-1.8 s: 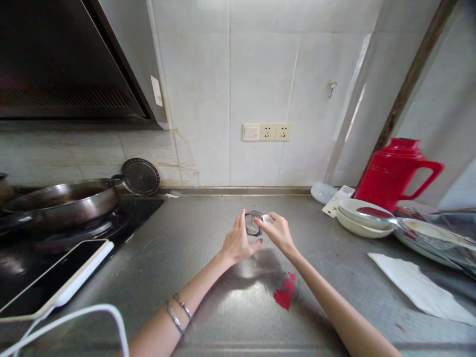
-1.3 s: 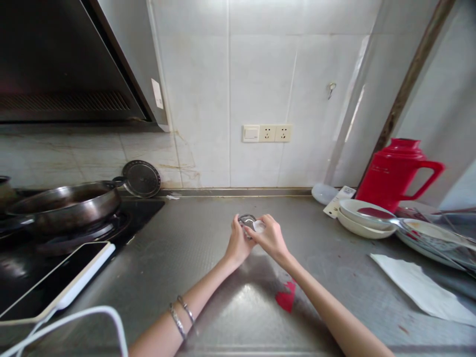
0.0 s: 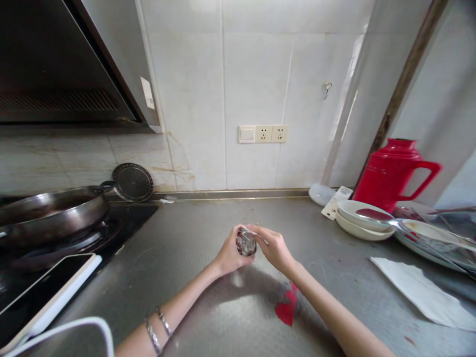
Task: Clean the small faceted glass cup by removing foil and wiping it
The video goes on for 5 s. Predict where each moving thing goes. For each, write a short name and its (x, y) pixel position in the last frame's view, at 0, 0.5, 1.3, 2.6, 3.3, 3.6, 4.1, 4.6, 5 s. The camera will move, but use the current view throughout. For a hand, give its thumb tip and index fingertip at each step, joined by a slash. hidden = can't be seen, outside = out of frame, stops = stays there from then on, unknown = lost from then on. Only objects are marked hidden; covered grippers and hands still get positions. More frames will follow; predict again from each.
small white wipe: (252, 233) (244, 233) (241, 238) (250, 230) (238, 246) (243, 242) (244, 240) (250, 230) (250, 229)
left hand: (253, 258)/(248, 229) (251, 254)/(244, 228) (252, 257)/(247, 231) (253, 254)/(244, 229) (252, 254)/(243, 229) (254, 258)/(249, 232) (252, 252)/(244, 231) stops
right hand: (254, 235)/(245, 229) (252, 239)/(240, 230) (250, 245)/(237, 239) (257, 236)/(248, 229) (251, 253)/(235, 247) (256, 245)/(242, 239) (255, 246)/(241, 243) (256, 238)/(246, 232) (258, 238)/(248, 232)

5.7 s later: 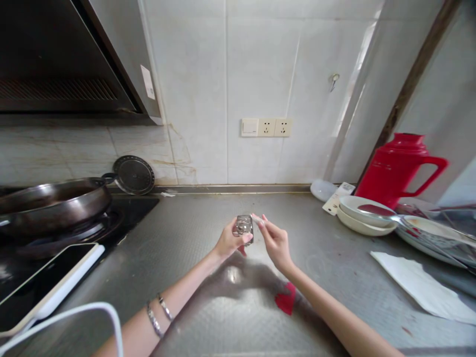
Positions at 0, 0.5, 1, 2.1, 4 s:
small white wipe: (254, 218) (253, 220) (250, 216) (250, 221) (238, 232)
left hand: (254, 236)/(250, 224) (256, 245)/(252, 225) (253, 233)/(250, 226) (257, 246)/(244, 219) (254, 244)/(245, 219)
right hand: (258, 225)/(252, 218) (259, 226)/(251, 225) (256, 234)/(247, 216) (252, 224)/(245, 216) (246, 237)/(232, 226)

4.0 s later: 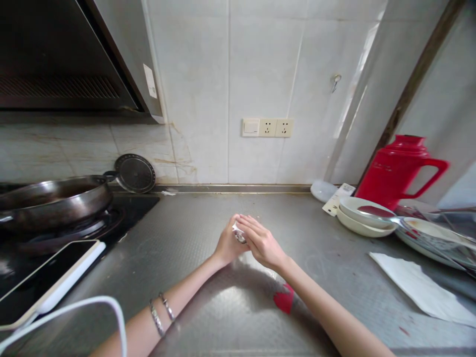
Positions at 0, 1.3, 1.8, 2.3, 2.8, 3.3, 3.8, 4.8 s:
small white wipe: (238, 231) (237, 233) (248, 228) (252, 221) (253, 221) (252, 223) (249, 230) (242, 234)
right hand: (246, 236)/(232, 224) (246, 240)/(233, 231) (255, 227)/(244, 221) (258, 226)/(248, 219) (258, 228)/(247, 221) (258, 228)/(247, 221) (255, 238)/(242, 230) (253, 241)/(239, 233)

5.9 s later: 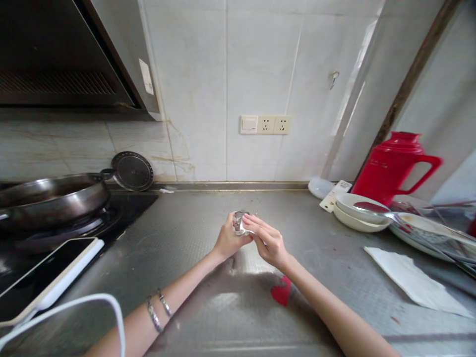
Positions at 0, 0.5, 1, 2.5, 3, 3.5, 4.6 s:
small faceted glass cup: (241, 223) (239, 222) (236, 219) (239, 221) (240, 222) (242, 226) (245, 232)
small white wipe: (245, 228) (243, 228) (245, 223) (243, 208) (246, 209) (243, 211) (244, 217)
left hand: (255, 237)/(245, 216) (251, 235)/(241, 216) (251, 230)/(242, 216) (250, 228)/(248, 223) unknown
right hand: (254, 235)/(242, 227) (252, 234)/(239, 228) (252, 229)/(243, 221) (240, 236)/(241, 207) (239, 229)/(238, 212) (249, 214)/(240, 212) (249, 221)/(240, 222)

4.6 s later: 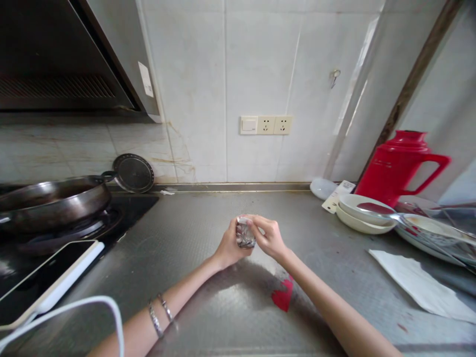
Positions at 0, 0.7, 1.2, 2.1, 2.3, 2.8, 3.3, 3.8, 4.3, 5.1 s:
right hand: (249, 223)/(240, 225) (252, 222)/(242, 220) (253, 220)/(243, 217) (255, 217)/(248, 224) (252, 221)/(244, 221) (250, 225)/(240, 221) (250, 230)/(240, 226) (252, 230)/(241, 227) (255, 225)/(244, 221) (255, 222)/(246, 216)

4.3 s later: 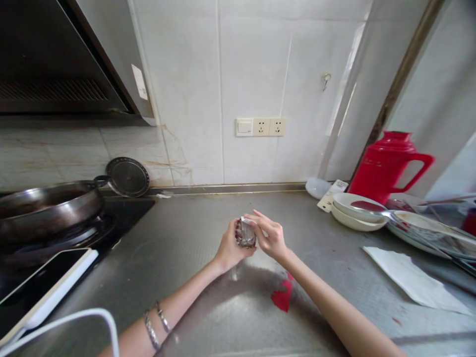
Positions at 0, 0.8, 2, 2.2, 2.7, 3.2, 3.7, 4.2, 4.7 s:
small white wipe: (246, 220) (246, 217) (238, 232) (241, 226) (238, 231) (237, 231) (236, 234) (238, 226) (234, 239)
left hand: (257, 249)/(245, 221) (257, 245)/(246, 220) (252, 240)/(244, 227) (254, 243)/(244, 223) (252, 244)/(242, 225) (253, 243)/(242, 224) (252, 244)/(242, 225) (253, 243)/(242, 224) (246, 243)/(239, 224)
right hand: (254, 227)/(243, 223) (254, 224)/(244, 218) (249, 240)/(236, 235) (251, 234)/(240, 229) (248, 236)/(237, 230) (248, 235)/(236, 229) (247, 240)/(233, 236) (249, 234)/(237, 228) (245, 244)/(231, 240)

